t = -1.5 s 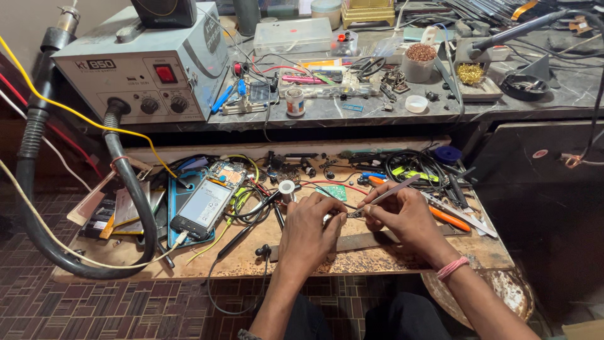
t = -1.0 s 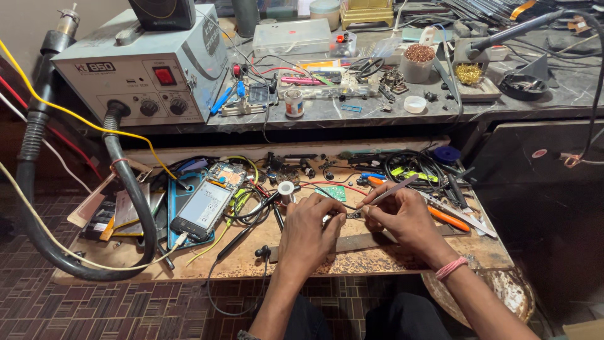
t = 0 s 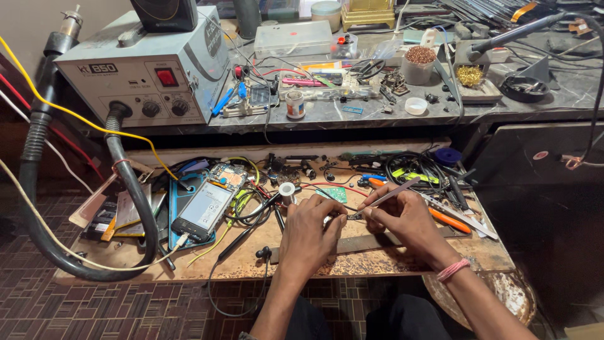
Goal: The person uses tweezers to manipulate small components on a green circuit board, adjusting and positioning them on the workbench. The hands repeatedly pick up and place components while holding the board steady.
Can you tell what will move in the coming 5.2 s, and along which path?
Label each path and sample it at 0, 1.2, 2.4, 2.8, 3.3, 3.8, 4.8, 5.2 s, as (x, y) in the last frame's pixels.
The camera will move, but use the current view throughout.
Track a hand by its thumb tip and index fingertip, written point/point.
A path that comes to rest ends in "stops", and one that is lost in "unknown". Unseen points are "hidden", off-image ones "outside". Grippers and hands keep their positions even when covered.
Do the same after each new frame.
metal tweezers: (389, 195) (389, 194) (400, 192) (393, 196) (399, 193) stops
left hand: (345, 219)/(341, 216) (345, 219)/(341, 214) (329, 212)/(326, 198) (340, 212)/(333, 195) (316, 203)/(312, 210) (319, 207)/(315, 211) (349, 221)/(342, 225) (342, 214)/(340, 215)

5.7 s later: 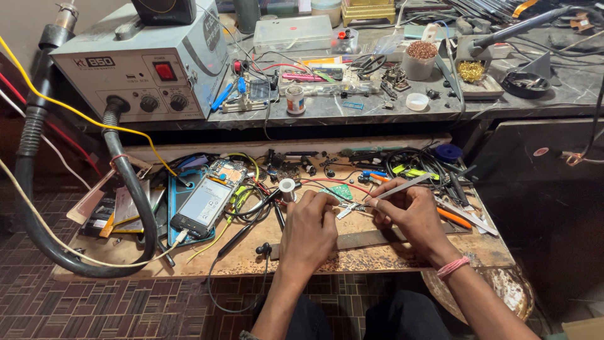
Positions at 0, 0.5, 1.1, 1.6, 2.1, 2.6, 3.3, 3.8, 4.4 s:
left hand: (326, 212)/(333, 206) (342, 217)/(337, 211) (339, 221)/(341, 219) (330, 219)/(335, 212) (331, 223)/(337, 213) (338, 223)/(337, 220) stops
right hand: (373, 201)/(373, 198) (373, 203)/(373, 201) (379, 200)/(379, 196) (382, 202)/(379, 196) (382, 202)/(378, 197) (381, 202)/(378, 197) (381, 204)/(377, 198) (393, 200)/(388, 196) (392, 199)/(385, 194)

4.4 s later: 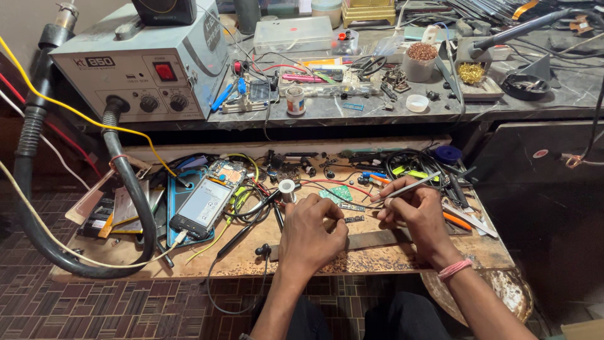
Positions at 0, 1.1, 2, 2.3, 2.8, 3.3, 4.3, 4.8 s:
narrow dark circuit strip: (352, 219) (350, 214) (336, 213) (339, 218) (339, 216) (342, 220) (344, 217) (346, 216)
left hand: (337, 222)/(336, 221) (340, 219)/(336, 209) (329, 205)/(328, 198) (332, 202)/(333, 202) (330, 222)/(342, 214) (332, 223)/(336, 217) (328, 219)/(329, 216) (332, 218)/(331, 214)
right hand: (392, 199)/(385, 194) (390, 200)/(383, 195) (390, 200)/(384, 196) (391, 200)/(383, 197) (390, 200)/(384, 196) (390, 200)/(384, 197) (378, 196)/(376, 182) (380, 191)/(374, 193)

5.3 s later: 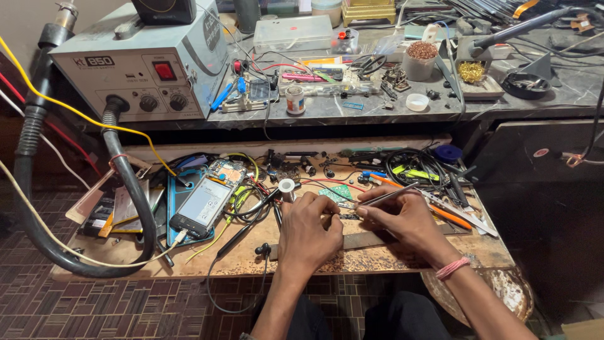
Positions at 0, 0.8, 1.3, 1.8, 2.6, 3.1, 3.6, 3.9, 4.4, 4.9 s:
metal tweezers: (389, 195) (386, 194) (386, 193) (386, 193) (388, 190) (388, 189) (387, 189) (386, 189) (400, 184) (392, 190)
right hand: (364, 211)/(361, 204) (368, 205)/(362, 203) (367, 208)/(362, 205) (367, 207)/(361, 206) (365, 206)/(361, 207) (363, 205)/(362, 205) (363, 206)/(361, 206) (364, 205)/(361, 206) (375, 195)/(368, 193) (371, 201)/(364, 202)

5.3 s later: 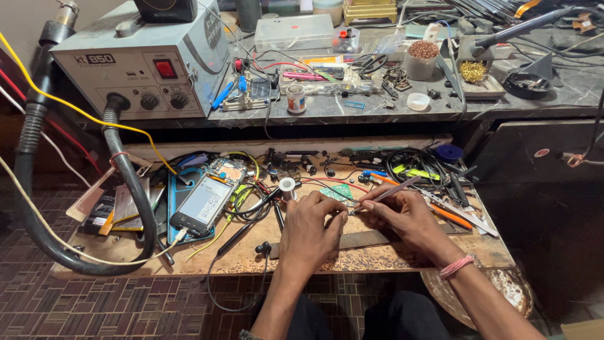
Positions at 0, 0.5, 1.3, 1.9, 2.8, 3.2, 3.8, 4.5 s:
left hand: (345, 216)/(342, 213) (345, 215)/(342, 213) (345, 216)/(341, 213) (345, 216)/(340, 212) (345, 217)/(341, 213) (349, 213)/(337, 197) (342, 211)/(338, 209) (338, 209)/(338, 203)
right hand: (368, 203)/(362, 206) (368, 205)/(361, 206) (367, 204)/(361, 206) (367, 204)/(360, 205) (367, 205)/(362, 206) (367, 204)/(362, 203) (373, 199)/(369, 196) (373, 198)/(368, 196)

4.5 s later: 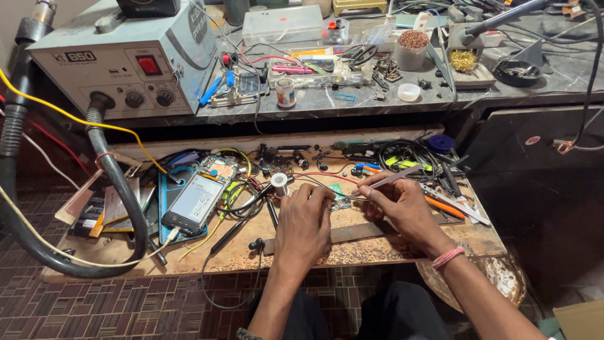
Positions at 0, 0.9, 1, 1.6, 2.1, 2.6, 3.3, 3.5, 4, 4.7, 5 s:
narrow dark circuit strip: (341, 206) (330, 208) (327, 206) (322, 206) (324, 210) (326, 212) stops
left hand: (329, 203)/(329, 197) (324, 212)/(325, 201) (320, 210)/(323, 200) (329, 206)/(323, 202) (328, 213)/(330, 206) (334, 212)/(330, 207) (336, 211)/(331, 207) (335, 210)/(332, 207) (336, 210)/(333, 208) stops

